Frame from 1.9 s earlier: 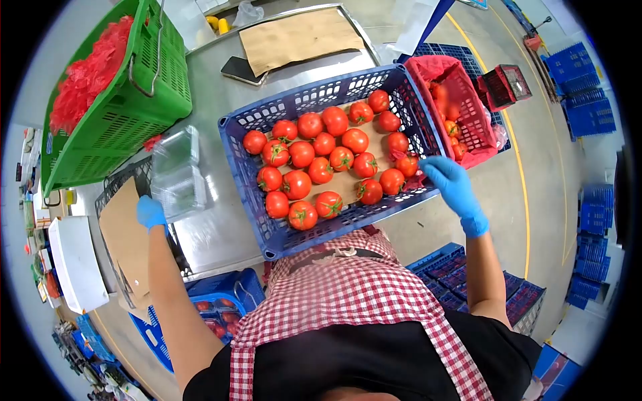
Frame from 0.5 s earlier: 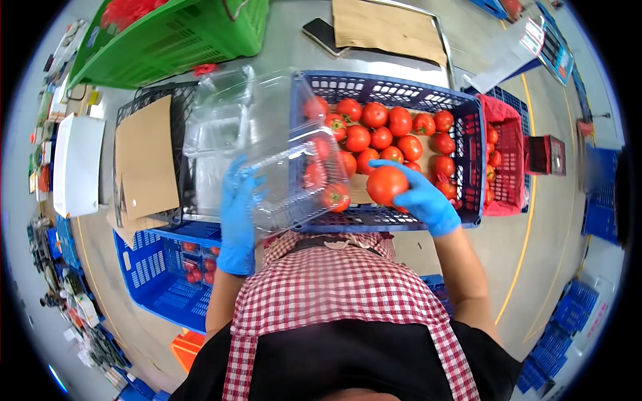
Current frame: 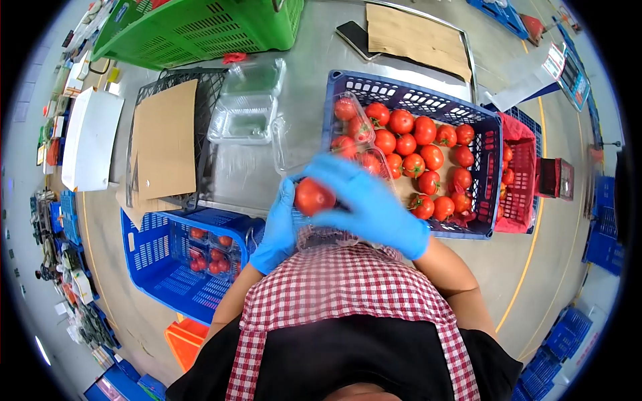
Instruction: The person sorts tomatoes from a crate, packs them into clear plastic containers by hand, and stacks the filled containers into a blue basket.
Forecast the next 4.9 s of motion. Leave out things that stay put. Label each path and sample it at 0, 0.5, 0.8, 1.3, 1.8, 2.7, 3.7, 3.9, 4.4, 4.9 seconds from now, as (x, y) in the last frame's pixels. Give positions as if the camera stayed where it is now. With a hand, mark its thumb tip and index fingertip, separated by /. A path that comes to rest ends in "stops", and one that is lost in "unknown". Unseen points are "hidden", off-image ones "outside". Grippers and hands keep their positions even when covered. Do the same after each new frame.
clear plastic clamshell container: (331, 180) (270, 178) (266, 178) (284, 178) (297, 175) (315, 189) (290, 183) (302, 180) (312, 187) (313, 184)
red tomato: (314, 196) (247, 194) (244, 192) (258, 200) (275, 198) (291, 204) (270, 201) (280, 197) (285, 200) (286, 196)
red tomato: (342, 175) (342, 175) (341, 177) (378, 157) (366, 164) (338, 186) (298, 182) (312, 180) (333, 180) (337, 175)
red tomato: (428, 182) (428, 182) (428, 182) (428, 182) (428, 182) (428, 182) (439, 180) (433, 189) (363, 209) (322, 220)
left hand: (288, 181)/(307, 175) (222, 187)/(238, 178) (219, 185)/(238, 178) (236, 192)/(251, 181) (249, 187)/(267, 178) (269, 190)/(285, 185) (241, 193)/(256, 185) (250, 185)/(266, 179) (262, 187)/(277, 180) (268, 184)/(281, 178)
right hand: (328, 203)/(313, 172) (375, 172)/(358, 157) (356, 185)/(341, 162) (391, 155)/(366, 143) (367, 189)/(370, 131) (345, 196)/(337, 156) (441, 195)/(437, 167) (442, 218)/(430, 164) (361, 242)/(349, 183) (317, 244)/(313, 196)

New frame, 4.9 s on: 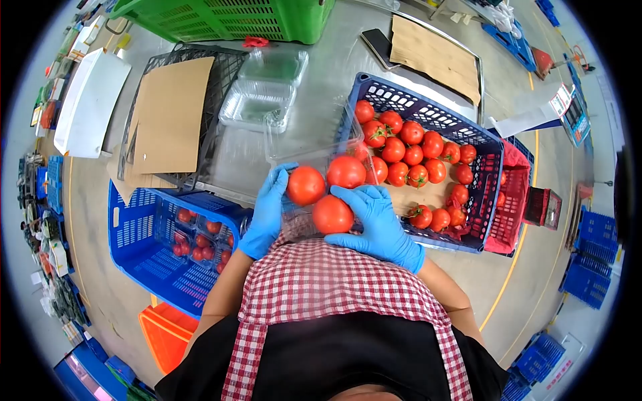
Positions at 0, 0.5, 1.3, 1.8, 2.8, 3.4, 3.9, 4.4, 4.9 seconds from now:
clear plastic clamshell container: (323, 178) (320, 181) (330, 187) (336, 200) (163, 220) (159, 211) hidden hidden hidden
red tomato: (305, 185) (302, 183) (305, 181) (311, 190) (153, 225) (156, 217) hidden hidden hidden
red tomato: (346, 173) (346, 170) (352, 177) (355, 189) (162, 204) (158, 201) hidden hidden hidden
red tomato: (333, 215) (327, 209) (330, 211) (332, 221) (163, 237) (161, 210) hidden hidden hidden
left hand: (283, 171)/(295, 168) (282, 168)/(296, 165) (258, 163)/(292, 155) (291, 228)/(291, 213) (171, 257)/(171, 255) (163, 224)/(164, 223) (151, 225)/(151, 229) (230, 97)/(223, 93) (223, 92)/(217, 94)
right hand: (331, 237)/(335, 188) (338, 226)/(335, 188) (393, 124)/(356, 132) (383, 222)/(380, 217) (183, 225)/(185, 231) (195, 231)/(201, 225) (254, 247)/(259, 241) (413, 246)/(404, 234) (468, 191)/(465, 188)

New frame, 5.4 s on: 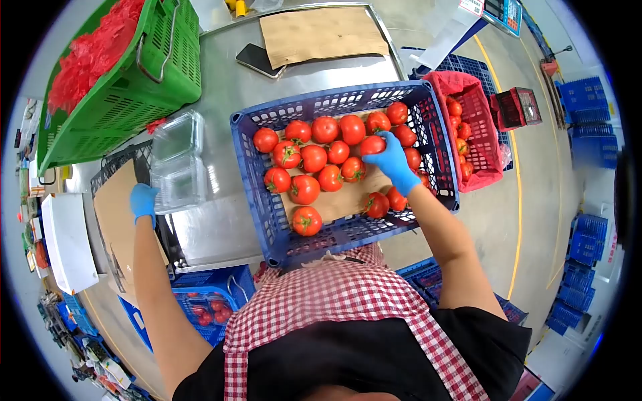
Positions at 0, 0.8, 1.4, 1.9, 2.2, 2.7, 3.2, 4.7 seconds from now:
clear plastic clamshell container: (179, 162) (178, 165) (175, 169) (172, 168) (168, 171) (218, 206) (256, 230) (248, 230)
red tomato: (372, 146) (371, 170) (387, 177) (380, 180) (373, 181) (258, 241) (235, 265) (238, 251)
red tomato: (313, 158) (313, 158) (313, 158) (313, 158) (313, 158) (313, 158) (313, 158) (272, 221)
left hand: (151, 189)/(148, 191) (148, 189)/(145, 194) (151, 189)/(150, 192) (148, 186)/(148, 189) (145, 186)/(147, 187) (184, 219)/(188, 210) (224, 250)/(223, 233) (212, 246)/(222, 235)
right hand: (365, 158)/(378, 133) (364, 196)/(380, 146) (377, 196)/(396, 157) (372, 196)/(387, 161) (366, 197)/(379, 162) (265, 265)/(250, 216) (251, 266)/(228, 252) (387, 149)/(387, 136)

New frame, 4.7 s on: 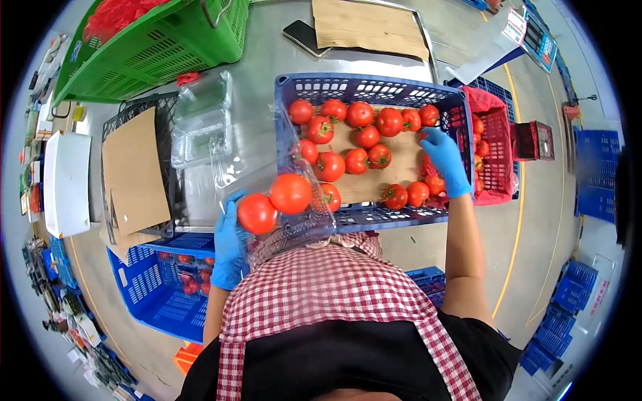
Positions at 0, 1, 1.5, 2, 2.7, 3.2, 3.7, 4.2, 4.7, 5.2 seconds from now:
clear plastic clamshell container: (276, 190) (255, 203) (250, 206) (252, 207) (275, 222) (261, 239) (171, 264) (153, 286) (166, 278) (126, 277)
red tomato: (257, 214) (259, 209) (257, 203) (256, 203) (262, 215) (258, 218) (181, 248) (159, 285) (169, 283) hidden
red tomato: (291, 193) (305, 172) (310, 166) (311, 167) (323, 171) (327, 148) (249, 172) (182, 250) (175, 269) hidden
red tomato: (378, 156) (287, 222) (289, 216) (294, 214) (304, 222) (302, 217) (215, 243) (176, 279) (177, 278) hidden
left hand: (230, 201)/(242, 193) (231, 202)/(243, 192) (228, 200)/(244, 191) (233, 199)/(243, 184) (260, 255)/(261, 241) (263, 261)/(263, 252) (198, 279)/(197, 274) (168, 299)/(167, 294) (173, 290)/(176, 291) (148, 182)/(143, 174)
right hand: (423, 142)/(424, 131) (295, 242)/(271, 204) (297, 239)/(282, 203) (308, 129)/(316, 108) (344, 210)/(341, 208) (338, 212)/(336, 220) (224, 243)/(223, 247) (168, 283)/(171, 281) (249, 262)/(256, 258) (243, 272)/(248, 263)

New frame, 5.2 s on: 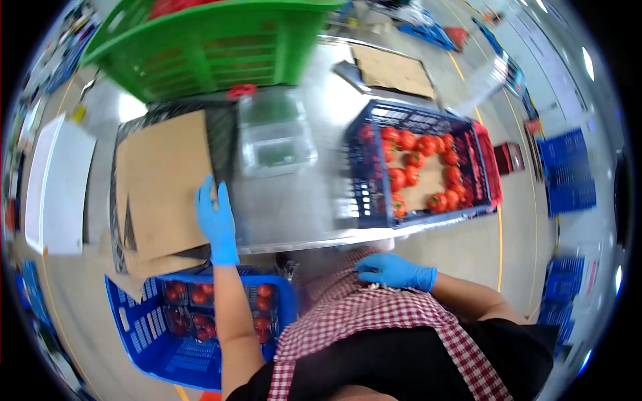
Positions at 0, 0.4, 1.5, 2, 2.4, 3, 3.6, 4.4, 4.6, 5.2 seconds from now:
clear plastic clamshell container: (275, 133) (275, 133) (268, 125) (265, 108) (298, 152) (379, 169) (379, 171) (381, 173) (372, 174) (388, 176)
red tomato: (397, 206) (397, 206) (397, 206) (393, 205) (429, 174) (446, 186) (443, 182) (452, 169) (489, 165) hidden
left hand: (221, 187)/(207, 179) (242, 153)/(232, 152) (230, 140)/(222, 143) (229, 127)/(235, 130) (295, 182)/(281, 160) (368, 180)/(351, 166) (366, 181)/(349, 168) (366, 187)/(351, 173) (358, 188)/(342, 176) (372, 180)/(355, 170)
right hand: (362, 277)/(357, 270) (477, 212)/(469, 206) (454, 192)/(453, 186) (403, 203)/(392, 204) (445, 189)/(425, 158) (472, 188)/(438, 160) (466, 170)/(432, 164) (480, 175)/(456, 151) (499, 166)/(490, 159) (457, 189)/(450, 181)

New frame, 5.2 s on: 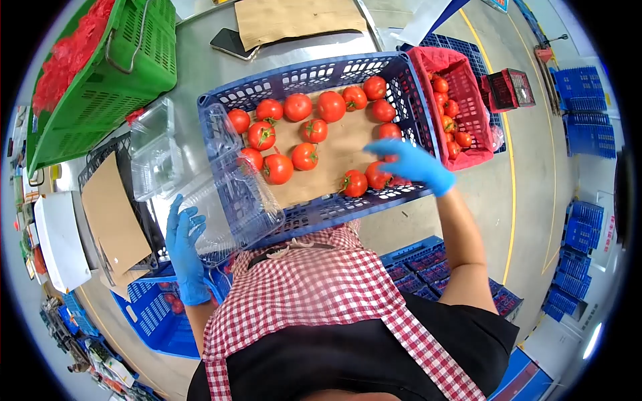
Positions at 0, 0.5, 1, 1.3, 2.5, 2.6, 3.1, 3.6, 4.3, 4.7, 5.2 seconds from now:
clear plastic clamshell container: (221, 190) (222, 194) (241, 198) (257, 192) (198, 218) (197, 220) (207, 218) (217, 228) (206, 220) (213, 216) (209, 221)
red tomato: (378, 175) (371, 176) (276, 220) (226, 229) (184, 245) (183, 246) (188, 240) (200, 249) (189, 246) (196, 236) (200, 236)
red tomato: (261, 135) (261, 135) (261, 135) (261, 135) (261, 135) (243, 138) (240, 202) (227, 225) (219, 214) (222, 205) (225, 205)
red tomato: (353, 183) (353, 183) (353, 183) (353, 183) (353, 183) (353, 183) (353, 183) (353, 183) (324, 165) (265, 226) (216, 254)
left hand: (183, 213)/(179, 198) (180, 222)/(179, 205) (202, 208)/(208, 193) (205, 213)/(226, 200) (157, 244)/(184, 230) (156, 246)/(183, 232) (163, 237)/(183, 220) (177, 243)/(190, 230) (169, 243)/(180, 229) (170, 232)/(184, 220) (177, 230)/(190, 219)
right hand: (380, 167)/(371, 153) (374, 182)/(372, 165) (286, 241)/(259, 191) (240, 236)/(214, 218) (256, 144)/(235, 134) (255, 144)/(234, 135) (244, 247)/(209, 175) (246, 228)/(212, 204) (334, 182)/(317, 151) (294, 244)/(248, 193) (239, 261)/(204, 255)

